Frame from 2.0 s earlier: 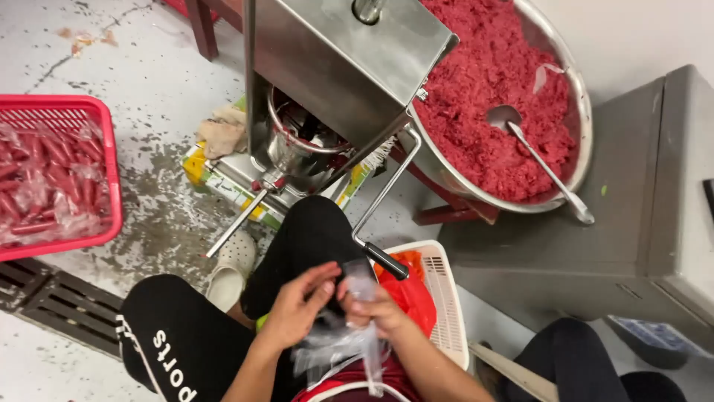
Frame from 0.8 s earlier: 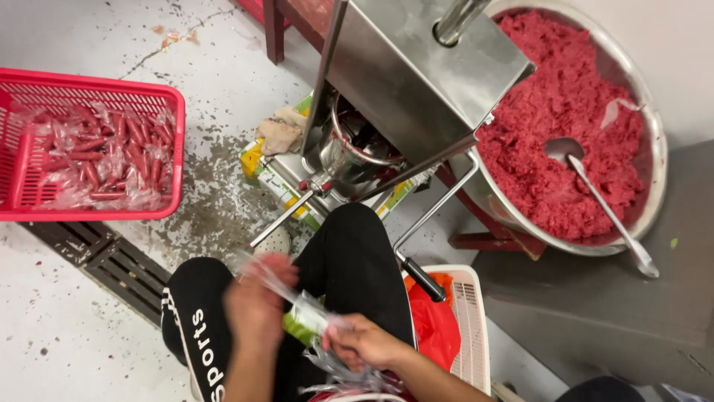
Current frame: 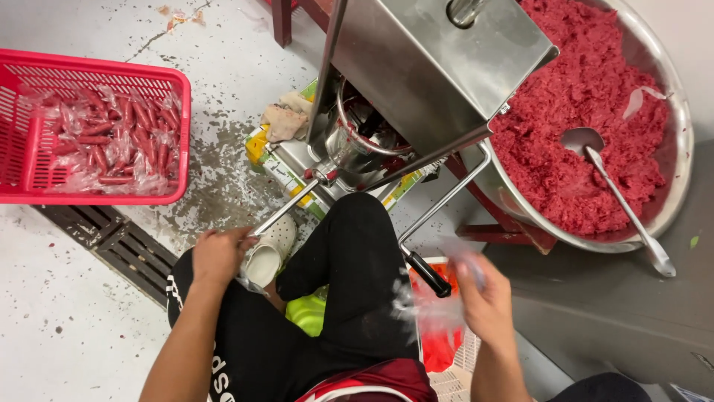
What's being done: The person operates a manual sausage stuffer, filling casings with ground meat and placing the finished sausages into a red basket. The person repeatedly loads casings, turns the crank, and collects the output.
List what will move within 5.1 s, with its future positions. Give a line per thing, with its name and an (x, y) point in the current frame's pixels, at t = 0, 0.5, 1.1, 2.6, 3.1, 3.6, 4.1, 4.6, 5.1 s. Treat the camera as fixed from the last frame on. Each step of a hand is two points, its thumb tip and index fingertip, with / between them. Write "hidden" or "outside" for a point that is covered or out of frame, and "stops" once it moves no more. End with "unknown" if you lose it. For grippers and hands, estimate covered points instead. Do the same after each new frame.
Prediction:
bundle of clear plastic casings: (446, 293) (624, 244) (426, 265) (353, 299) (346, 300) (417, 320) (490, 240) (487, 172) (482, 178)
sausage stuffer crank with black handle: (428, 275) (649, 252) (436, 252) (493, 170) (493, 170) (493, 170) (493, 170) (493, 175) (483, 182)
clear sausage casing: (245, 268) (286, 201) (295, 206) hidden hidden hidden hidden hidden hidden
clear sausage casing: hidden hidden hidden hidden hidden (239, 235) (245, 241) (291, 216) (296, 209)
left hand: (258, 240)/(253, 229) (316, 186)/(319, 175) (298, 202)/(299, 216) (345, 264)/(364, 244) (331, 265)/(349, 256) (248, 234)/(240, 226) (253, 243)/(251, 232) (301, 197)/(297, 189) (304, 205)/(300, 210)
right hand: (460, 265)/(448, 271) (639, 296)/(563, 237) (433, 253)/(440, 276) (357, 268)/(341, 265) (348, 268)/(337, 284) (429, 285)/(417, 297) (513, 223)/(491, 224) (497, 172)/(498, 157) (482, 180)/(487, 181)

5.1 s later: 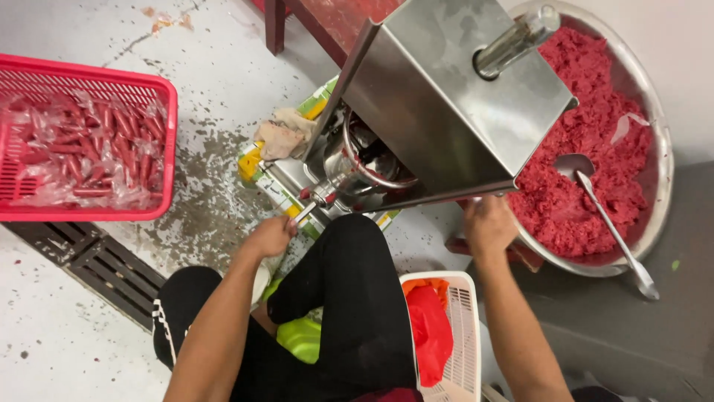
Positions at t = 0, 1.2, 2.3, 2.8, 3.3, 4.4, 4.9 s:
bundle of clear plastic casings: (477, 201) (624, 320) (352, 365) (367, 379) (463, 311) hidden hidden
sausage stuffer crank with black handle: (480, 207) (651, 341) (475, 262) (475, 262) (475, 262) hidden hidden
clear sausage casing: (288, 228) (246, 271) hidden hidden hidden hidden hidden
clear sausage casing: hidden hidden hidden (234, 272) (232, 263) (285, 230) (251, 268)
left hand: (297, 224)/(292, 228) (273, 238)/(272, 253) (343, 290)/(355, 264) (238, 245)/(233, 239) (233, 260)/(230, 253) (289, 227)/(287, 242) (275, 246)/(272, 261)
right hand: (477, 203)/(482, 204) (604, 333)/(638, 357) (364, 307)/(348, 318) (365, 355)/(361, 367) (482, 285)/(465, 293) unknown

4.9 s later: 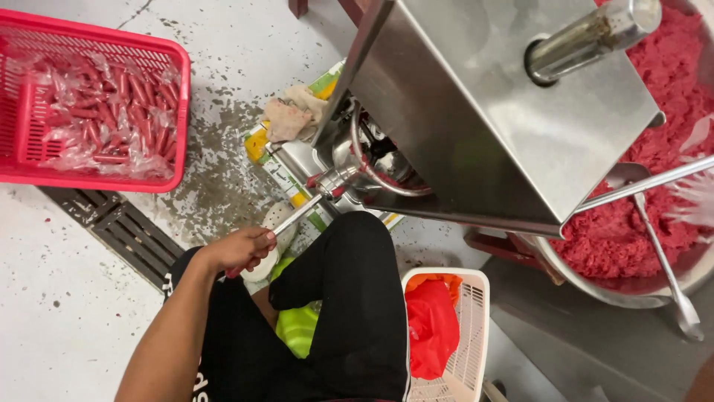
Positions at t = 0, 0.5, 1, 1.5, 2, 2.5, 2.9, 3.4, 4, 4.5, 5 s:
bundle of clear plastic casings: hidden hidden (417, 360) (340, 380) (329, 374) (324, 365) (334, 346) (484, 340) (470, 304) (448, 299) (410, 340)
sausage stuffer crank with black handle: hidden hidden (447, 282) (447, 282) (447, 282) (447, 282) (447, 282) (447, 282) (447, 282) (440, 271) (410, 375)
clear sausage casing: hidden hidden hidden hidden hidden hidden (286, 320) (224, 257) (231, 258) (248, 248) (263, 242)
left hand: (274, 235)/(270, 250) (267, 243)/(254, 257) (223, 221)/(190, 191) (316, 339)/(337, 340) (321, 339)/(326, 336) (302, 334)/(313, 350) (280, 320)/(291, 304) (224, 251)/(218, 243) (231, 256)/(230, 246) (260, 244)/(257, 242) (263, 246)/(265, 241)

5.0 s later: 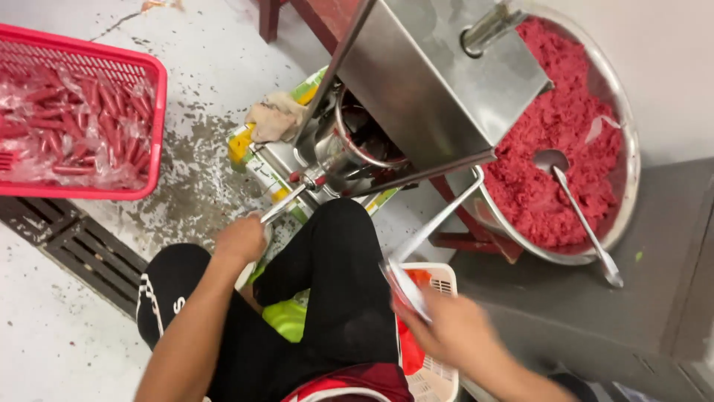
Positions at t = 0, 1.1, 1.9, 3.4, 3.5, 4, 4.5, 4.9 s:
bundle of clear plastic casings: (407, 290) (530, 182) (397, 315) (446, 267) (434, 257) (678, 172) (431, 225) (433, 206)
sausage stuffer crank with black handle: (415, 301) (536, 158) (421, 240) (421, 240) (420, 243) (682, 180) (435, 230) (440, 211)
clear sausage casing: (257, 234) (260, 229) (106, 152) hidden hidden hidden hidden hidden
clear sausage casing: hidden hidden hidden (227, 260) (232, 256) (271, 220) (252, 239) (234, 242)
left hand: (257, 237)/(258, 235) (266, 220)/(266, 236) (183, 192)/(143, 162) (234, 252)/(231, 241) (245, 246)/(240, 242) (277, 213)/(268, 210) (274, 221)/(273, 234) (255, 232)/(256, 242)
right hand: (411, 295)/(437, 298) (520, 162)/(532, 164) (412, 287)/(396, 282) (444, 257)/(439, 257) (427, 254)/(430, 249) (606, 159)/(645, 136) (423, 222)/(433, 233) (436, 215)/(449, 228)

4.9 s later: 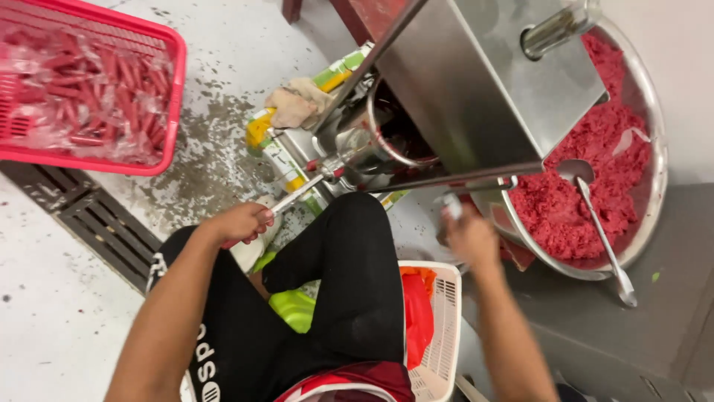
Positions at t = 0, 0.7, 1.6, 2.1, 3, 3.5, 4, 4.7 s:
bundle of clear plastic casings: (451, 209) (420, 285) (349, 322) (396, 314) (576, 339) (448, 230) (446, 313) (477, 229)
sausage stuffer crank with black handle: (457, 214) (425, 260) (430, 295) (430, 295) (604, 337) (459, 238) (446, 315) (502, 197)
clear sausage casing: (248, 230) (249, 192) hidden hidden hidden hidden hidden hidden
clear sausage casing: hidden hidden hidden (244, 265) (280, 209) (293, 210) (264, 227) (137, 143)
left hand: (268, 222)/(269, 231) (278, 212)/(252, 188) (340, 296)/(337, 275) (246, 234)/(237, 234) (319, 183)/(316, 172) (296, 203)/(291, 217) (281, 213)/(283, 228) (170, 177)/(161, 164)
right hand: (453, 219)/(465, 232) (418, 275)/(423, 267) (344, 290)/(334, 309) (417, 273)/(407, 274) (599, 343)/(600, 306) (449, 240)/(455, 233) (436, 305)/(444, 330) (489, 214)/(480, 215)

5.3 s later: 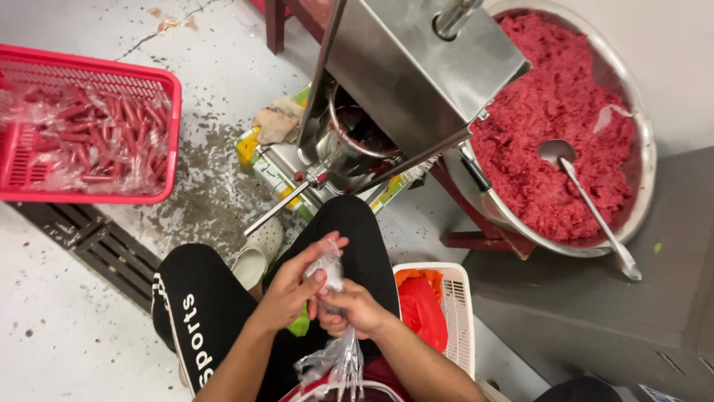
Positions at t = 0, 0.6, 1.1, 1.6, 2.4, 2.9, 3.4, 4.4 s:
bundle of clear plastic casings: (332, 313) (413, 303) (486, 211) (460, 178) (537, 285) (440, 305) (357, 303) (410, 284)
sausage stuffer crank with black handle: (476, 174) (476, 174) (476, 174) (464, 187) (553, 279) (439, 295) (433, 207) (433, 207)
clear sausage casing: hidden (230, 278) (245, 279) (257, 223) (252, 233) (249, 236) hidden hidden
left hand: (323, 270)/(341, 243) (224, 240)/(220, 233) (245, 243)/(241, 235) (293, 195)/(288, 192) (271, 217)/(277, 228) (257, 230)/(243, 244) (322, 247)/(332, 238) (230, 232)/(227, 228)
right hand: (319, 290)/(317, 312) (410, 271)/(406, 279) (493, 180)/(493, 178) (458, 179)/(462, 187) (523, 305)/(529, 309) (428, 300)/(434, 312) (362, 266)/(349, 268) (433, 243)/(413, 251)

